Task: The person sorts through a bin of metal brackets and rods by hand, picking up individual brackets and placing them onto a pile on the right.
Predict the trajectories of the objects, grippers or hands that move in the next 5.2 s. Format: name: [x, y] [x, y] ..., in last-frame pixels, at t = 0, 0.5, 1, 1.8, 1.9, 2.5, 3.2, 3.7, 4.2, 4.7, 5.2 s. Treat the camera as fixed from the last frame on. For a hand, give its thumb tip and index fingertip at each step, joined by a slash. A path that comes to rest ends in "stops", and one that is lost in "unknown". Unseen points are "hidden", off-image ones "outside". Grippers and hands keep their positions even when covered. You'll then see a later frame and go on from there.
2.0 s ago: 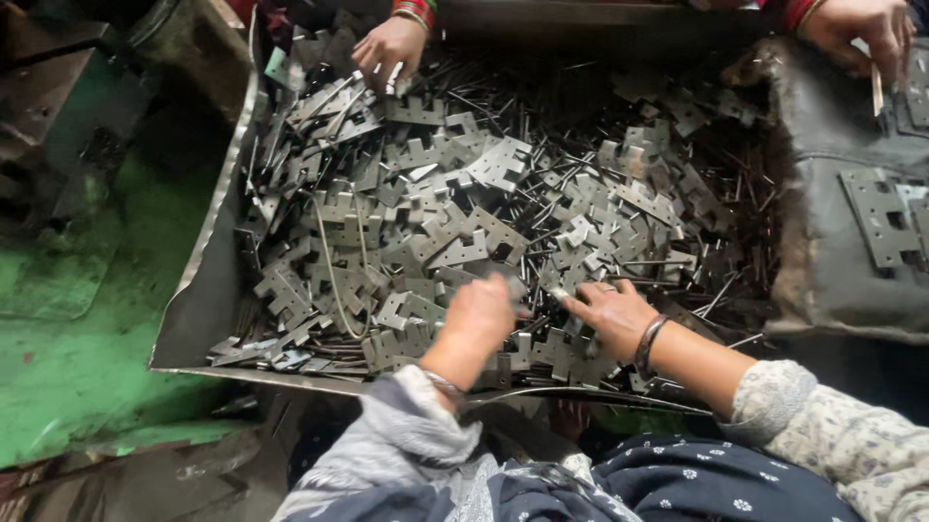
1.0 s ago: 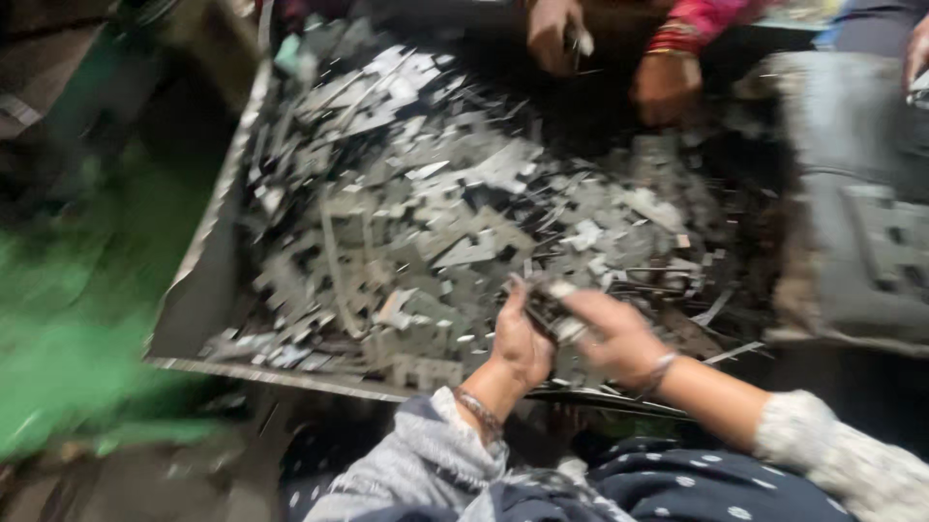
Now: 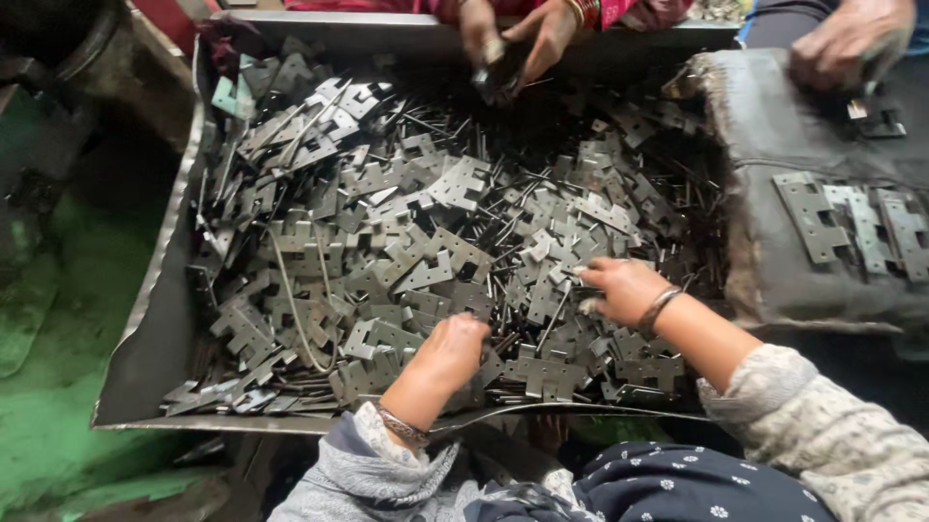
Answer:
notched steel hinge bracket: hidden [368, 292] [455, 334] [479, 318] [489, 296] [815, 180] hidden hidden hidden hidden hidden
notched steel hinge bracket: hidden hidden [579, 297] [513, 336] [509, 299] [827, 186] hidden hidden hidden hidden hidden
shiny notched hinge bracket: hidden hidden hidden hidden hidden hidden hidden [403, 319] [420, 257] stops
notched steel hinge bracket: hidden hidden hidden hidden hidden hidden hidden hidden hidden [352, 299] [496, 357]
left hand: [479, 350]/[482, 339] [314, 273]/[361, 253] [459, 349]/[460, 342] [484, 303]/[511, 303] [504, 336]/[492, 308] [442, 354]/[424, 335] [408, 339]/[400, 323] [419, 373]/[417, 342] [425, 335]/[429, 302] [380, 332]/[370, 294] [477, 320]/[505, 317]
right hand: [595, 302]/[572, 265] [591, 259]/[568, 251] [579, 311]/[575, 265] [536, 365]/[504, 321] [542, 322]/[524, 277] [787, 200]/[786, 166] [574, 309]/[533, 300] [581, 241]/[573, 231] [571, 313]/[542, 299] [573, 318]/[540, 305] [507, 339]/[496, 306]

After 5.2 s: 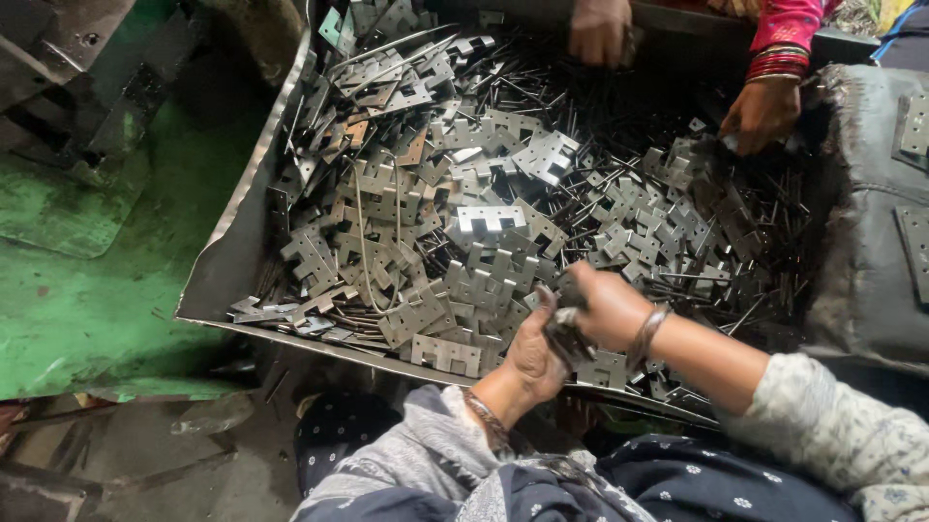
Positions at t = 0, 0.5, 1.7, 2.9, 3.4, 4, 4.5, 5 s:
notched steel hinge bracket: [563, 336] [694, 245] outside hidden hidden hidden hidden hidden
notched steel hinge bracket: [570, 294] [709, 261] outside hidden hidden hidden hidden hidden
notched steel hinge bracket: hidden hidden [579, 328] [503, 291] [592, 289] outside stops
notched steel hinge bracket: hidden hidden hidden [676, 302] [622, 290] outside outside hidden
notched steel hinge bracket: hidden hidden hidden hidden hidden [560, 273] [576, 310] [578, 340]
left hand: [551, 295]/[577, 299] [508, 322]/[533, 274] [571, 335]/[573, 322] [523, 262]/[530, 255] [619, 294]/[616, 283] [586, 288]/[569, 270] [574, 312]/[575, 304] [575, 338]/[571, 336]
right hand: [572, 322]/[566, 286] [723, 273]/[713, 227] [622, 277]/[617, 220] [685, 287]/[677, 259] [648, 322]/[627, 265] [830, 256]/[831, 221] [665, 270]/[648, 229] [700, 267]/[700, 242]

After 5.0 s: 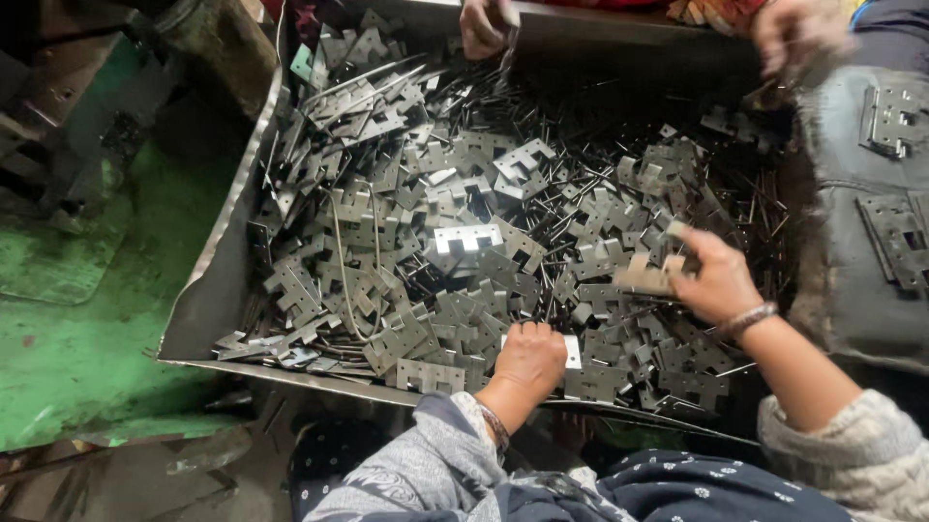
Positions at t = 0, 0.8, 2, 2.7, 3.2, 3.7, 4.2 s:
notched steel hinge bracket: [559, 351] [486, 317] [890, 245] stops
notched steel hinge bracket: [647, 273] [609, 289] outside hidden hidden hidden hidden
notched steel hinge bracket: hidden hidden hidden [534, 300] [529, 302] [530, 307] [845, 221]
notched steel hinge bracket: hidden hidden hidden [641, 286] [652, 290] [608, 264] [861, 222]
left hand: [553, 350]/[550, 348] [487, 288]/[503, 282] [541, 305]/[539, 291] [544, 310]/[529, 302] [509, 311]/[509, 302] [527, 275]/[549, 269] [528, 276]/[499, 237]
right hand: [669, 270]/[666, 245] [633, 307]/[620, 280] [663, 301]/[631, 266] [656, 296]/[648, 272] [663, 304]/[659, 280] [612, 289]/[605, 249] [858, 238]/[860, 219]

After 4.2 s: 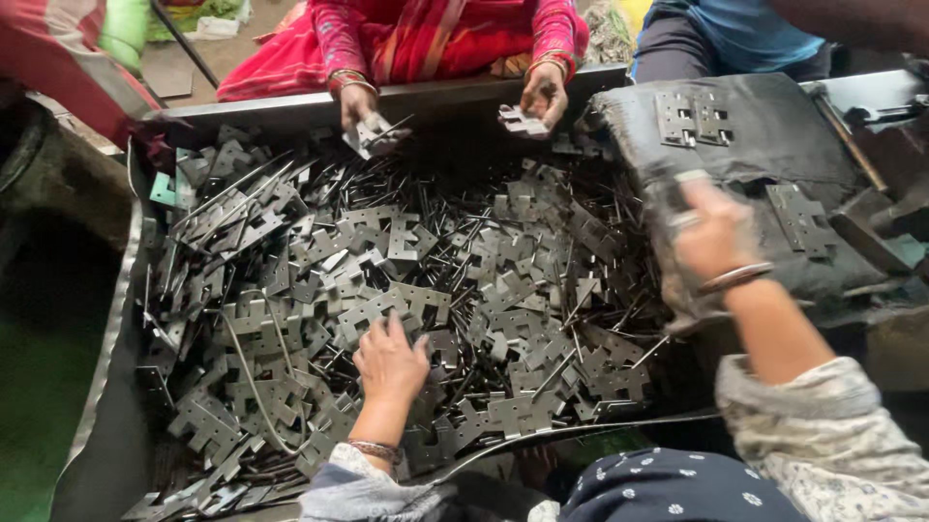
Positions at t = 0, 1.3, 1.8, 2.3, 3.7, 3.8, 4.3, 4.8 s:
notched steel hinge bracket: [668, 210] [701, 225] [701, 225] [701, 225] hidden hidden hidden hidden
notched steel hinge bracket: [682, 206] [726, 214] hidden hidden hidden hidden hidden hidden
notched steel hinge bracket: hidden [459, 380] [476, 388] [456, 373] [439, 367] [437, 365] [606, 223] [708, 210]
notched steel hinge bracket: hidden [498, 297] [510, 323] [537, 339] [460, 378] [458, 368] [631, 240] [733, 205]
notched steel hinge bracket: hidden hidden hidden hidden hidden hidden [375, 376] [330, 364]
left hand: [434, 335]/[395, 306] [450, 389]/[450, 381] [470, 390]/[465, 385] [452, 381]/[454, 371] [424, 338]/[465, 332] [437, 351]/[464, 339] [374, 381]/[368, 366] [277, 346]/[307, 322]
right hand: [685, 219]/[681, 203] [520, 327]/[503, 279] [534, 329]/[510, 301] [552, 333]/[535, 316] [497, 378]/[459, 345] [495, 372]/[458, 334] [638, 257]/[632, 220] [733, 234]/[731, 211]

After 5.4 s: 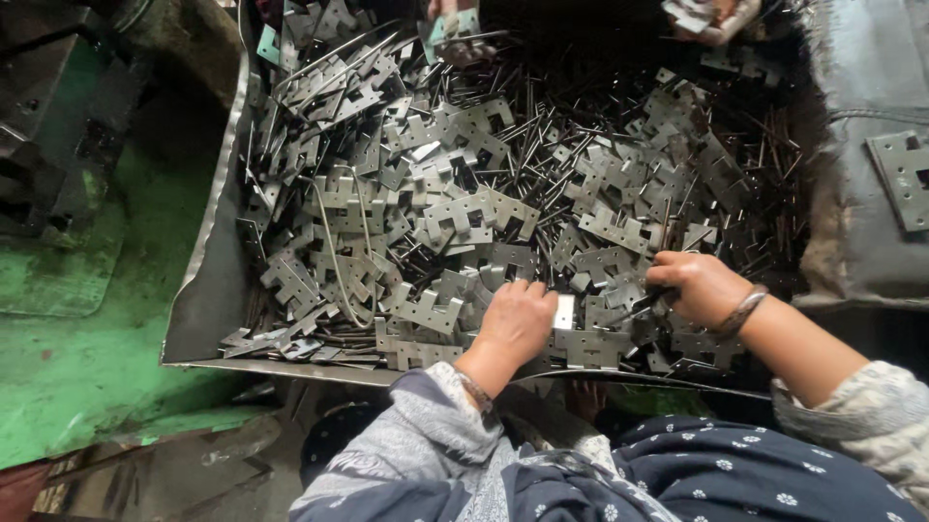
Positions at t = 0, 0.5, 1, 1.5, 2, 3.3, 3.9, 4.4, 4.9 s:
notched steel hinge bracket: [552, 310] [488, 266] [538, 290] [646, 229] outside hidden hidden hidden hidden
notched steel hinge bracket: [656, 294] [718, 246] [559, 299] [665, 254] outside hidden hidden hidden hidden
notched steel hinge bracket: hidden hidden hidden hidden [486, 303] [538, 277] outside outside hidden
notched steel hinge bracket: hidden hidden hidden hidden hidden [575, 260] outside outside hidden
left hand: [544, 314]/[544, 313] [501, 275]/[507, 271] [532, 271]/[560, 272] [458, 316]/[444, 290] [474, 308]/[474, 292] [538, 259]/[567, 251] [453, 311]/[434, 289] [464, 313]/[476, 292] [491, 303]/[477, 292]
right hand: [670, 295]/[648, 282] [729, 223]/[723, 214] [579, 324]/[545, 279] [676, 257]/[665, 224] outside [609, 289]/[597, 254] outside [763, 187]/[754, 160] [633, 270]/[614, 257]

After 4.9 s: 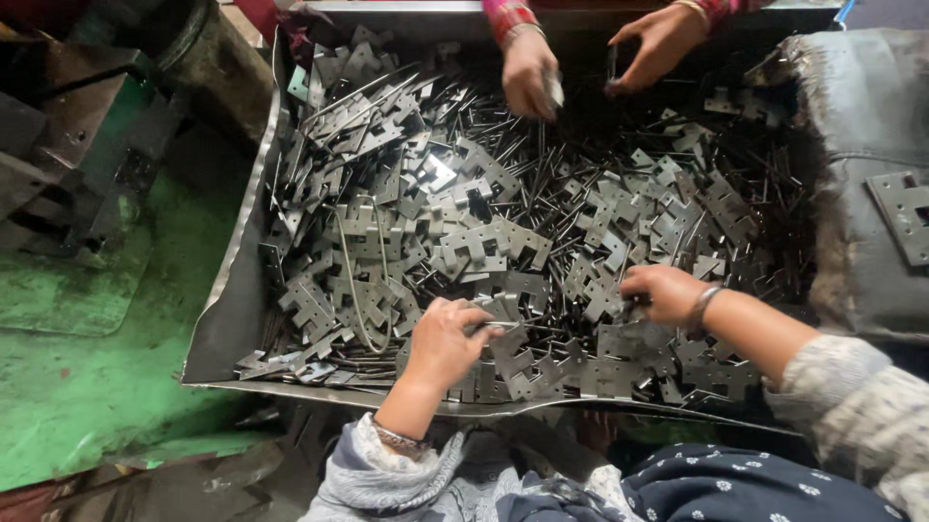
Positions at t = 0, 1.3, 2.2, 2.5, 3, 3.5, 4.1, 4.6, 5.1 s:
notched steel hinge bracket: [493, 319] [518, 346] [612, 250] [916, 156] [903, 231] [903, 231] [903, 231] hidden hidden
notched steel hinge bracket: [617, 294] [572, 296] [636, 282] outside outside outside outside hidden hidden
notched steel hinge bracket: hidden hidden hidden hidden [550, 293] [536, 299] [516, 281] [583, 280] [813, 173]
notched steel hinge bracket: hidden hidden hidden hidden hidden [615, 260] [656, 259] [601, 270] [826, 184]
left hand: [499, 336]/[486, 323] [525, 316]/[538, 310] [591, 345]/[577, 293] [554, 365]/[569, 349] [530, 310]/[524, 297] [539, 292]/[538, 289] [534, 256]/[545, 252] [553, 343]/[560, 287] [484, 285]/[481, 272]
right hand: [641, 307]/[622, 293] [582, 319]/[570, 291] [647, 275]/[626, 247] [901, 212]/[923, 172] [672, 276]/[646, 251] [648, 266]/[622, 254] [677, 287]/[676, 247] [629, 300]/[616, 261] [838, 213]/[845, 178]

